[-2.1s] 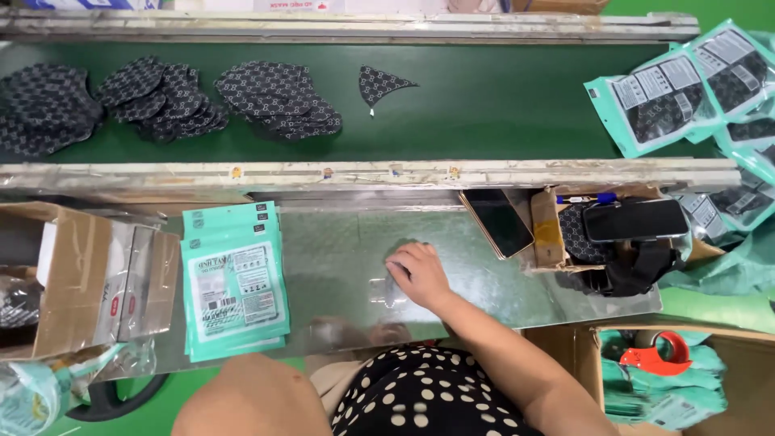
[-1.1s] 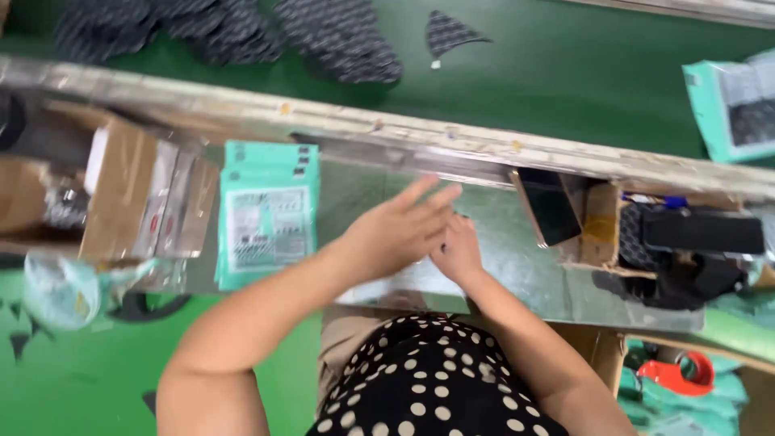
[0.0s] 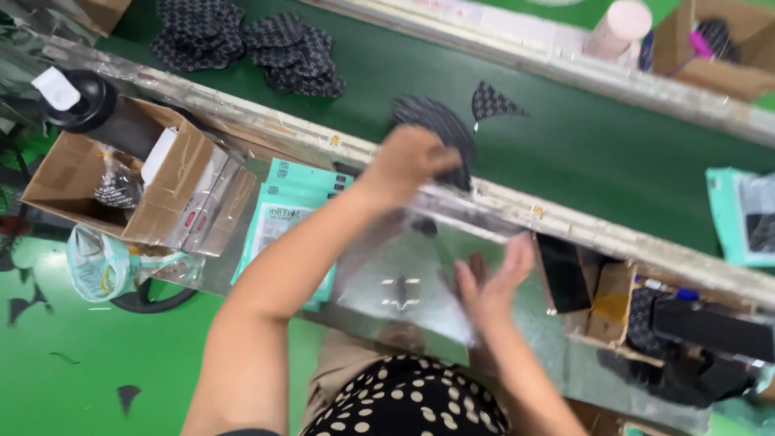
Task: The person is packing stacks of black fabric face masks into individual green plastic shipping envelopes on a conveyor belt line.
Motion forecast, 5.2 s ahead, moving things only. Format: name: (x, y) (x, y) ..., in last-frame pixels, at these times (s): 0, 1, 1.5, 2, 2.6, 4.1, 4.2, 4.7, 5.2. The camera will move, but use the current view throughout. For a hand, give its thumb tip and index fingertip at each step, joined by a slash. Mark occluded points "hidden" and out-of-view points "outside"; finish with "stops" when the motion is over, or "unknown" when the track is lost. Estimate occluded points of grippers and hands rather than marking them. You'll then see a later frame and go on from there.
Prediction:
stack of black masks: (436, 139) (438, 284) (457, 274) (474, 247) (437, 273) (474, 225) (592, 201) (667, 186) (667, 186)
stack of black masks: (294, 55) (294, 55) (294, 55) (294, 55) (294, 55) (294, 55) (294, 55) (477, 179) (461, 261)
green plastic envelope: (288, 240) (288, 240) (306, 244) (389, 225) (408, 280) (492, 225) (583, 199) (663, 190) (663, 190)
left hand: (436, 173)/(455, 167) (415, 274)/(428, 246) (324, 206)/(310, 199) (397, 273)/(404, 264) (408, 250)/(407, 250) (409, 181)/(403, 154) (410, 139)/(392, 96) (439, 202)/(460, 190) (428, 301)/(440, 222)
right hand: (460, 265)/(503, 239) (429, 300)/(443, 253) (454, 287)/(456, 272) (448, 270)/(453, 255) (428, 302)/(425, 288) (499, 259)/(498, 255) (527, 251)/(521, 245) (478, 261)/(502, 232) (437, 288)/(468, 249)

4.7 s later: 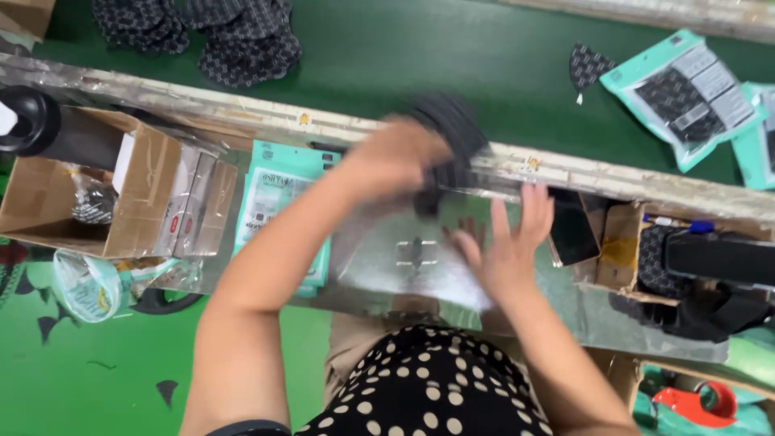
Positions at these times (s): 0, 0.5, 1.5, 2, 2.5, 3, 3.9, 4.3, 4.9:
stack of black masks: (446, 143) (445, 230) (453, 249) (447, 248) (466, 218) (417, 243) (402, 281) (463, 179) (675, 72)
stack of black masks: (246, 42) (246, 42) (246, 42) (246, 42) (246, 42) (246, 42) (246, 42) (246, 42) (373, 57)
green plastic envelope: (281, 208) (281, 208) (292, 212) (293, 210) (360, 212) (378, 278) (401, 276) (481, 176) (670, 56)
left hand: (417, 168)/(437, 152) (418, 273)/(420, 190) (309, 167)/(295, 161) (308, 168)/(296, 161) (383, 255)/(388, 246) (393, 223)/(392, 220) (416, 248)/(411, 240) (391, 154)/(378, 131) (377, 102)/(392, 77)
right hand: (465, 226)/(486, 193) (427, 258)/(453, 216) (452, 251)/(454, 232) (456, 252)/(459, 231) (435, 239)/(437, 223) (423, 267)/(420, 249) (432, 250)/(432, 244) (498, 215)/(492, 216) (454, 234)/(479, 208)

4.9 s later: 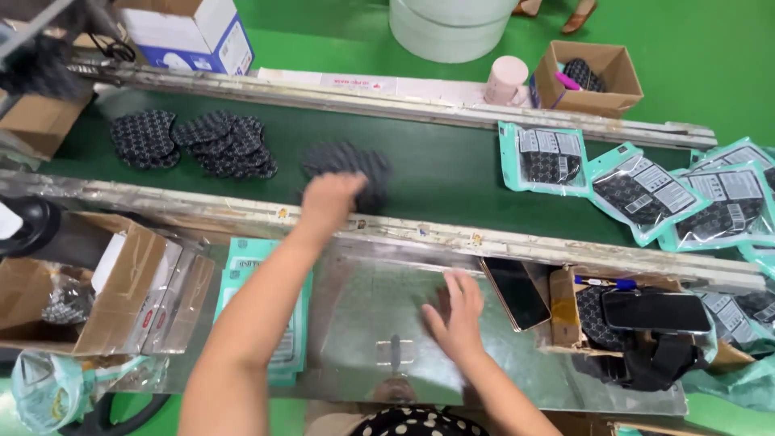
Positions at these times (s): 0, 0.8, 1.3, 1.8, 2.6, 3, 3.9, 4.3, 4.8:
stack of black masks: (349, 173) (397, 313) (398, 357) (414, 325) (415, 330) (410, 317) (528, 304) (508, 313) (432, 335)
green plastic envelope: (264, 317) (264, 317) (264, 317) (272, 314) (281, 307) (320, 310) (452, 280) (443, 298) (390, 339)
left hand: (353, 205)/(364, 187) (382, 345)/(378, 286) (358, 324)/(371, 307) (288, 266)/(277, 254) (302, 295)/(306, 285) (355, 351)/(368, 340) (373, 298)/(360, 261) (383, 301)/(369, 263) (392, 317)/(392, 311)
right hand: (426, 309)/(444, 283) (400, 352)/(409, 306) (403, 349)/(403, 317) (414, 338)/(411, 319) (402, 355)/(396, 316) (399, 337)/(395, 323) (492, 317)/(479, 304) (476, 327)/(460, 324) (414, 350)/(409, 332)

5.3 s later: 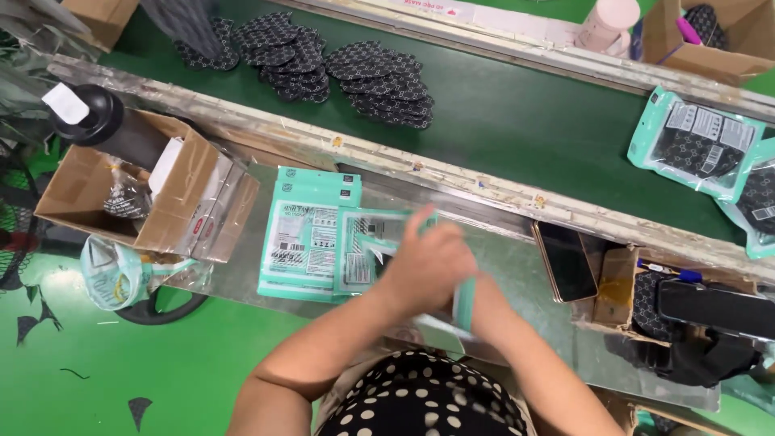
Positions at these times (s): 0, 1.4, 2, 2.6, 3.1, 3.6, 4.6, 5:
stack of black masks: (381, 82) (381, 82) (504, 268) (492, 270) (505, 268) (504, 272) (469, 267) (444, 317)
green plastic envelope: (446, 303) (623, 147) stops
green plastic envelope: (373, 252) (373, 252) (373, 252) (373, 252) (381, 236) (382, 250) (426, 290) (439, 316)
left hand: (456, 267)/(465, 268) (398, 121)/(370, 59) (457, 299)/(473, 233) (458, 295)/(472, 229) (435, 262)/(451, 240) (421, 259)/(416, 248) (443, 266)/(443, 249) (466, 292)/(458, 286)
right hand: (447, 297)/(437, 279) (522, 258)/(527, 241) (487, 293)/(498, 254) (473, 290)/(518, 248) (484, 283)/(493, 261) (498, 296)/(497, 276) (471, 303)/(467, 291) (444, 322)/(438, 309)

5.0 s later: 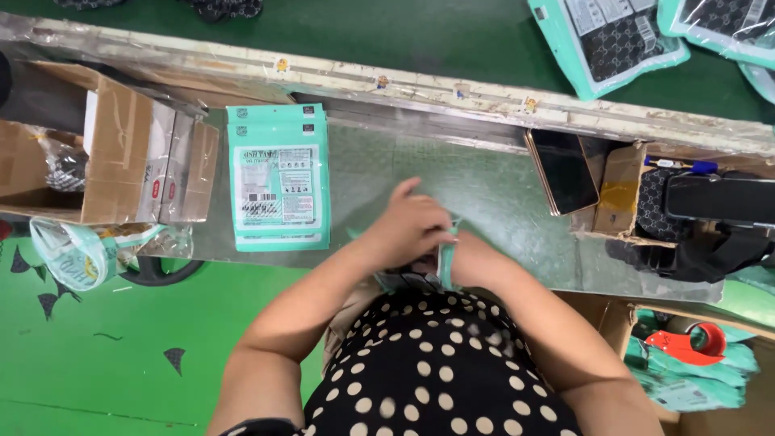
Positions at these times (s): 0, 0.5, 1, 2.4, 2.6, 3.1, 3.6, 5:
stack of black masks: (421, 263) (413, 252) (404, 251) (590, 21) stops
stack of black masks: (224, 8) (224, 8) (224, 8) (437, 194) (437, 187) (423, 217) (432, 216) (406, 197)
green plastic envelope: (421, 258) (419, 244) (409, 242) (581, 9) stops
green plastic envelope: (280, 187) (280, 187) (280, 187) (280, 187) (280, 187) (280, 187) (286, 190) (376, 231)
left hand: (445, 232)/(436, 225) (435, 223)/(432, 212) (426, 222)/(423, 212) (411, 235)/(413, 154) (419, 223)/(427, 152) (409, 221)/(420, 172) (302, 150)/(288, 140) (384, 184)/(384, 183)
right hand: (427, 263)/(420, 251) (444, 223)/(442, 204) (440, 219)/(434, 209) (460, 209)/(480, 160) (432, 234)/(487, 157) (433, 224)/(441, 180) (440, 217)/(452, 182) (423, 230)/(417, 216)

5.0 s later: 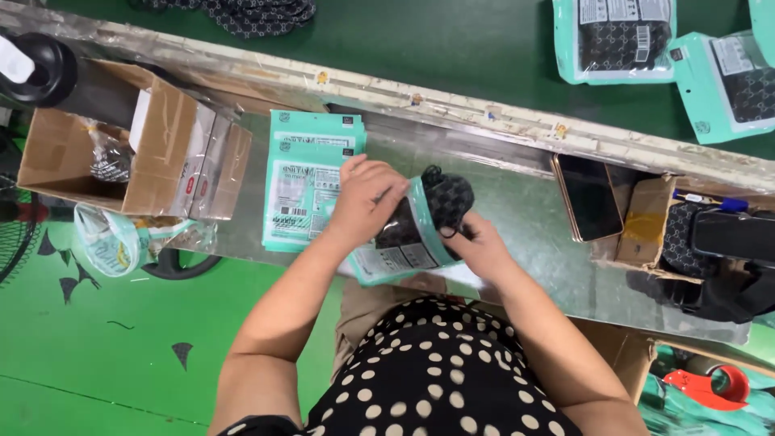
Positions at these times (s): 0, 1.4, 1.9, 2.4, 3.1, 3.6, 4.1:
stack of black masks: (430, 208) (478, 142) (635, 94) stops
stack of black masks: (258, 16) (258, 16) (258, 16) (480, 160) (445, 230) (463, 209) (476, 195)
green plastic envelope: (400, 239) (502, 144) (616, 82) stops
green plastic envelope: (305, 196) (305, 196) (305, 196) (305, 196) (305, 196) (313, 197) (375, 149)
left hand: (406, 193)/(406, 193) (385, 161)/(374, 131) (395, 66)/outside (437, 212)/(461, 179) (423, 222)/(437, 192) (336, 166)/(321, 161) (394, 220)/(405, 209)
right hand: (439, 242)/(434, 227) (525, 179)/(517, 168) (446, 213)/(446, 195) (466, 202)/(488, 166) (449, 240)/(448, 206) (460, 230)/(459, 214) (455, 222)/(455, 208)

